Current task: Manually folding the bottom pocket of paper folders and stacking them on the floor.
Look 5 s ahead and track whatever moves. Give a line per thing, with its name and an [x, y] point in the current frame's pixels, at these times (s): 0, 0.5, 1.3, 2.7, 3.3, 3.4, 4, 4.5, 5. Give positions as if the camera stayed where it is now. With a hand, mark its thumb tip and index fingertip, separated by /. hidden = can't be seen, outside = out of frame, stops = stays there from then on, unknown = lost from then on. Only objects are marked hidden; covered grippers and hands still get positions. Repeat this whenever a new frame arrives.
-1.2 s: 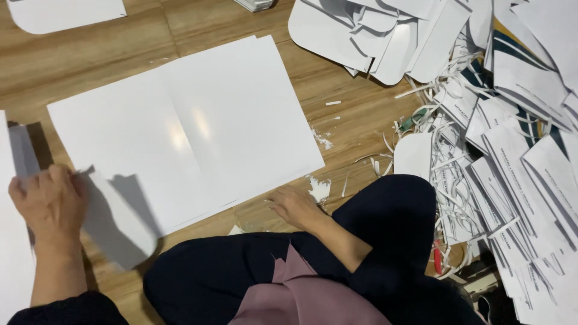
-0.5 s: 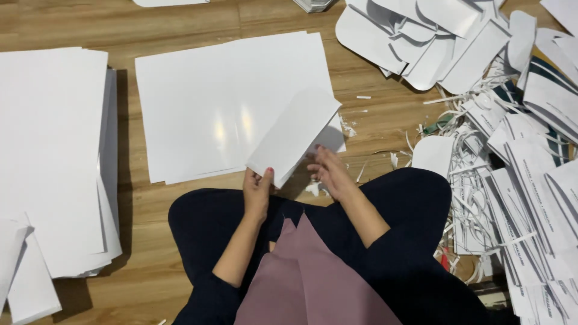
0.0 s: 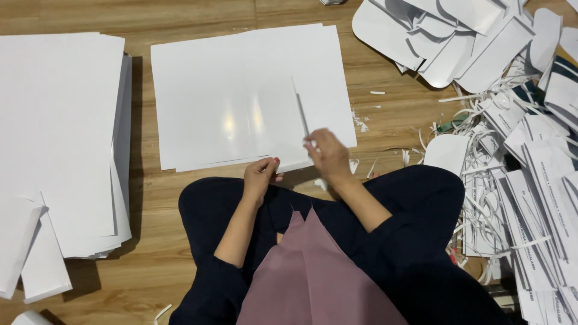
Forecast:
white paper folder pocket with rounded corner: [291, 125] [280, 126] [272, 126] [285, 130] [289, 131] [289, 134] [292, 141] stops
long thin white tape backing strip: hidden hidden hidden hidden [312, 99] [312, 100] [314, 99] [307, 102] [410, 80]
left hand: [277, 160]/[278, 159] [279, 160]/[279, 160] [276, 162]/[278, 163] [277, 158]/[278, 162] [266, 143]/[273, 147] [262, 145]/[272, 151] [306, 175]/[306, 161] [304, 178]/[306, 162] [301, 176]/[305, 160]
right hand: [304, 144]/[306, 140] [283, 170]/[284, 171] [281, 171]/[282, 167] [524, 142]/[537, 137] [328, 142]/[328, 141] [327, 143]/[327, 143] [321, 140]/[329, 142] [329, 138]/[339, 143] [437, 100]/[432, 101]

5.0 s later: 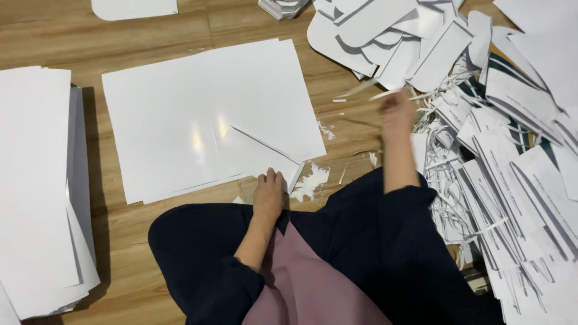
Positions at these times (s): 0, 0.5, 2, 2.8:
white paper folder pocket with rounded corner: [264, 158] [262, 154] [260, 141] [266, 144]
left hand: [276, 190]/[278, 174] [286, 189]/[286, 182] [221, 160]/[221, 160] [230, 165]/[224, 167]
right hand: [395, 105]/[391, 106] [336, 141]/[334, 139] [309, 152]/[314, 151] [312, 137]/[313, 132]

